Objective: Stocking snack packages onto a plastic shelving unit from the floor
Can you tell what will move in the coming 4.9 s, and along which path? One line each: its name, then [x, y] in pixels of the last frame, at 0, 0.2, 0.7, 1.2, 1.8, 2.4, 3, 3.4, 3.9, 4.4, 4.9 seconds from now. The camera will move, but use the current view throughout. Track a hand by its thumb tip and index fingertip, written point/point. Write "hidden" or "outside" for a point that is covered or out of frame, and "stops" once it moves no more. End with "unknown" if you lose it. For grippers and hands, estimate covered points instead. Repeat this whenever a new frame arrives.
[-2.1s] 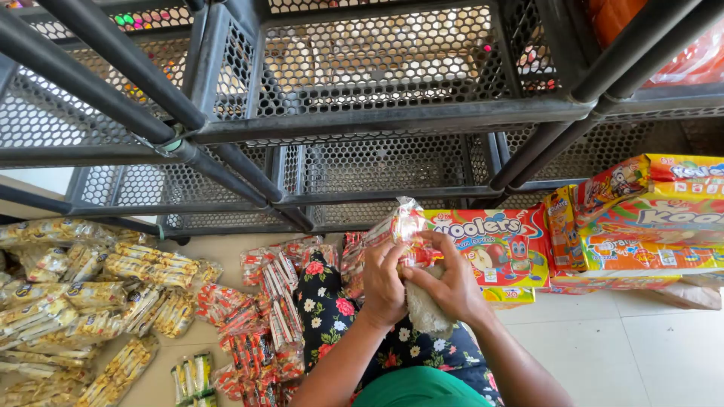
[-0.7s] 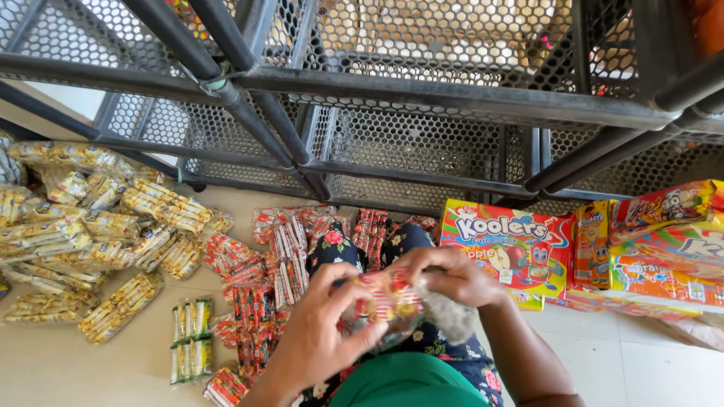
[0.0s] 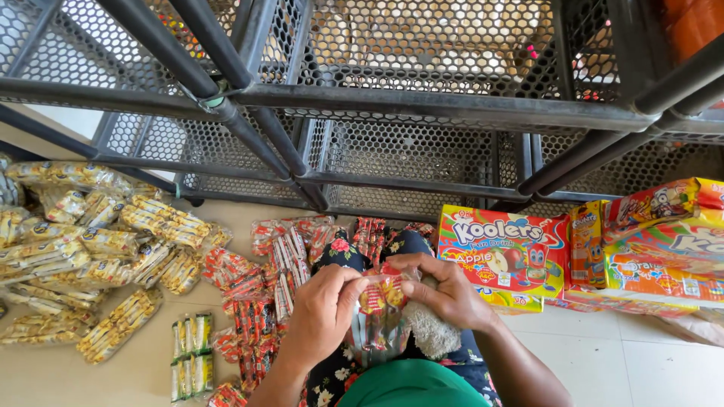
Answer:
red and yellow snack multipack: [379, 311] [372, 308] [374, 298] [381, 309] [381, 328] [324, 243] [366, 232] [390, 264] [376, 258] [375, 262] [374, 251]
grey cleaning cloth: [432, 330] [422, 315] [425, 277] [391, 247] [376, 256] [442, 293] [431, 295] [418, 307] [427, 295] [423, 302] [428, 277]
left hand: [363, 284]/[358, 282] [356, 272]/[345, 275] [351, 248]/[361, 250] [356, 248]/[376, 249] [344, 258]/[359, 254] [214, 245]/[216, 229] [268, 255]/[256, 260] [389, 276]/[389, 245] [356, 263]/[352, 260] [364, 254]/[355, 259] [374, 270]/[351, 227]
right hand: [403, 287]/[392, 265] [399, 268]/[390, 272] [413, 233]/[412, 228] [381, 253]/[390, 239] [361, 274]/[363, 263] [437, 258]/[436, 248] [409, 266]/[427, 217] [395, 282]/[393, 233] [410, 272]/[410, 249] [405, 266]/[402, 243] [425, 231]/[424, 240]

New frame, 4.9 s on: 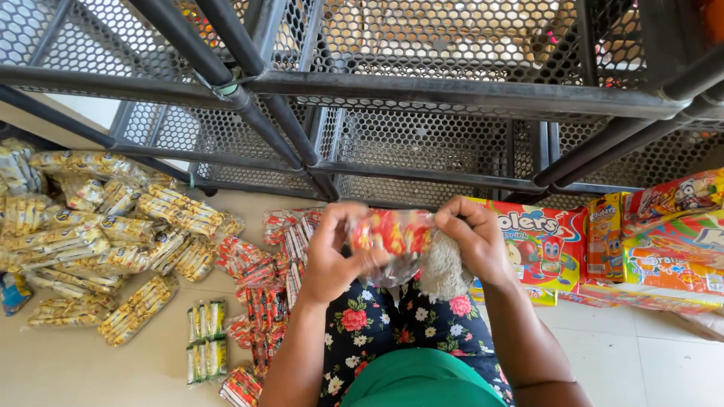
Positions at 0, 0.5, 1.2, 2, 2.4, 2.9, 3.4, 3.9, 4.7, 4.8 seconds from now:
red and yellow snack multipack: [390, 240] [377, 255] [382, 229] [389, 220] [399, 244] [407, 215] [381, 225] [380, 233] [445, 198] [421, 211]
grey cleaning cloth: [443, 267] [386, 232] [410, 232] [417, 285] [440, 293] [457, 227] [429, 212] [448, 196] [522, 238] [522, 238]
left hand: [391, 257]/[369, 214] [400, 255]/[396, 224] [406, 248]/[385, 213] [405, 246]/[370, 208] [380, 266]/[338, 196] [410, 248]/[388, 211] [388, 249]/[363, 224] [379, 261]/[354, 230] [283, 195]/[297, 176] [297, 192]/[302, 186]
right hand: [441, 221]/[441, 230] [366, 254]/[377, 235] [406, 246]/[419, 215] [392, 277]/[405, 210] [421, 272]/[414, 238] [450, 260]/[486, 192] [439, 213]/[444, 205] [464, 191]/[466, 186] [476, 244]/[475, 208] [449, 266]/[457, 216]

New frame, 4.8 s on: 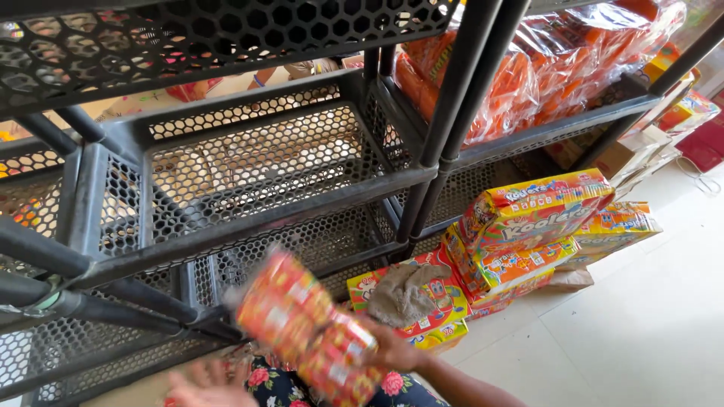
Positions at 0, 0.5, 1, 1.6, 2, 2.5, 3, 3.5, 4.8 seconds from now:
red and yellow snack multipack: [308, 328] [332, 300] [312, 315] [295, 356] outside outside outside outside [181, 390]
grey cleaning cloth: [404, 293] [404, 293] [404, 293] [404, 293] [400, 308] [403, 304] [386, 303] [353, 330] [383, 246]
left hand: [171, 381]/[180, 366] [261, 369]/[240, 354] [310, 360]/[304, 342] outside/[281, 397] outside outside outside outside outside
right hand: [356, 365]/[341, 313] [354, 332]/[357, 303] [332, 364]/[344, 317] [334, 402]/[327, 365] [385, 325]/[399, 293] [389, 319]/[406, 292] [375, 316]/[384, 291] [361, 332]/[359, 318] [395, 222]/[388, 226]

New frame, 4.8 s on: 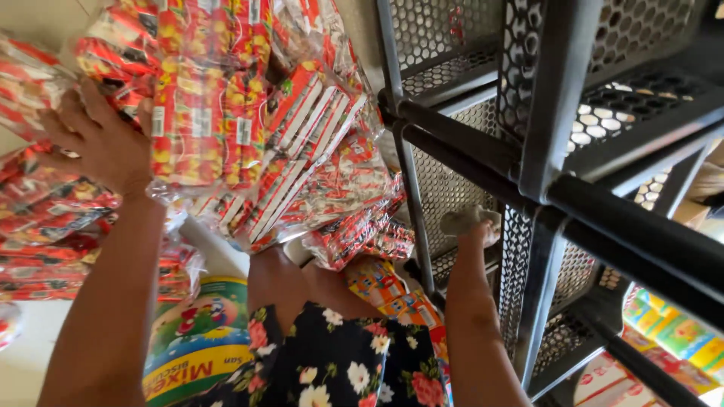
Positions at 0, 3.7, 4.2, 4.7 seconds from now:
red and yellow snack multipack: [210, 85] hidden hidden [281, 117]
grey cleaning cloth: [466, 220] [628, 186] hidden hidden
right hand: [505, 225]/[490, 215] [611, 179]/[629, 187] [663, 189]/[673, 178] [581, 168]/[588, 172]

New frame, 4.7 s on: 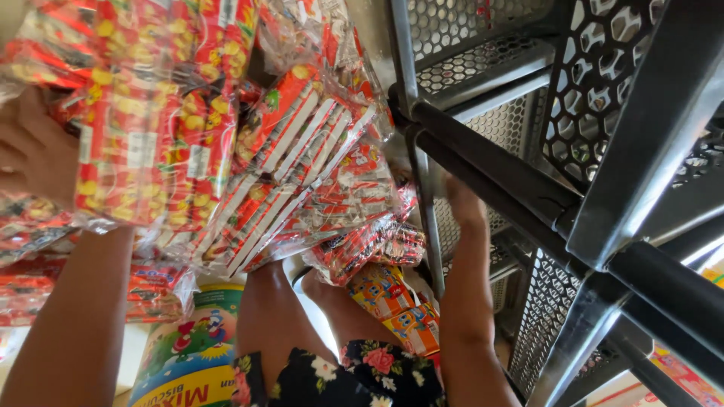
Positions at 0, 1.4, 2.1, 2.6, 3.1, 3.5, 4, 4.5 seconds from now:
red and yellow snack multipack: [164, 96] [385, 185] [421, 289] [450, 297] [430, 268] [448, 268] [458, 265] [485, 273]
grey cleaning cloth: hidden [475, 307] [464, 299] [454, 271] [464, 295] [460, 251] [448, 264] [527, 289]
left hand: [117, 79]/[20, 82] [338, 201]/[320, 156] [427, 318]/[421, 276] [445, 310]/[414, 261] [405, 277]/[385, 240] [449, 289]/[428, 238] [450, 289]/[438, 243] [454, 306]/[474, 285]
right hand: [450, 202]/[453, 206] [496, 324]/[493, 326] [454, 339]/[460, 295] [459, 278]/[456, 270] [458, 325]/[458, 272] [460, 251]/[462, 228] [464, 270]/[452, 262] [537, 308]/[517, 276]

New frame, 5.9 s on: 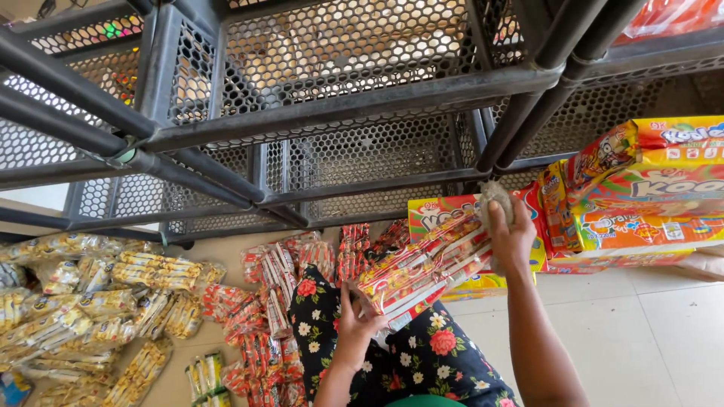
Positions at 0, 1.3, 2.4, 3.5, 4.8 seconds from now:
red and yellow snack multipack: [428, 262] [418, 264] [426, 258] [418, 254] [413, 254]
grey cleaning cloth: [496, 209] [480, 225] [471, 221] [465, 214] [475, 199]
left hand: [384, 321]/[345, 279] [382, 281]/[359, 263] [401, 297]/[387, 269] [406, 300]/[397, 297] [388, 292]/[357, 269]
right hand: [490, 207]/[498, 196] [491, 210]/[489, 217] [479, 223]/[490, 218] [488, 223]/[482, 222] [484, 216]/[482, 220]

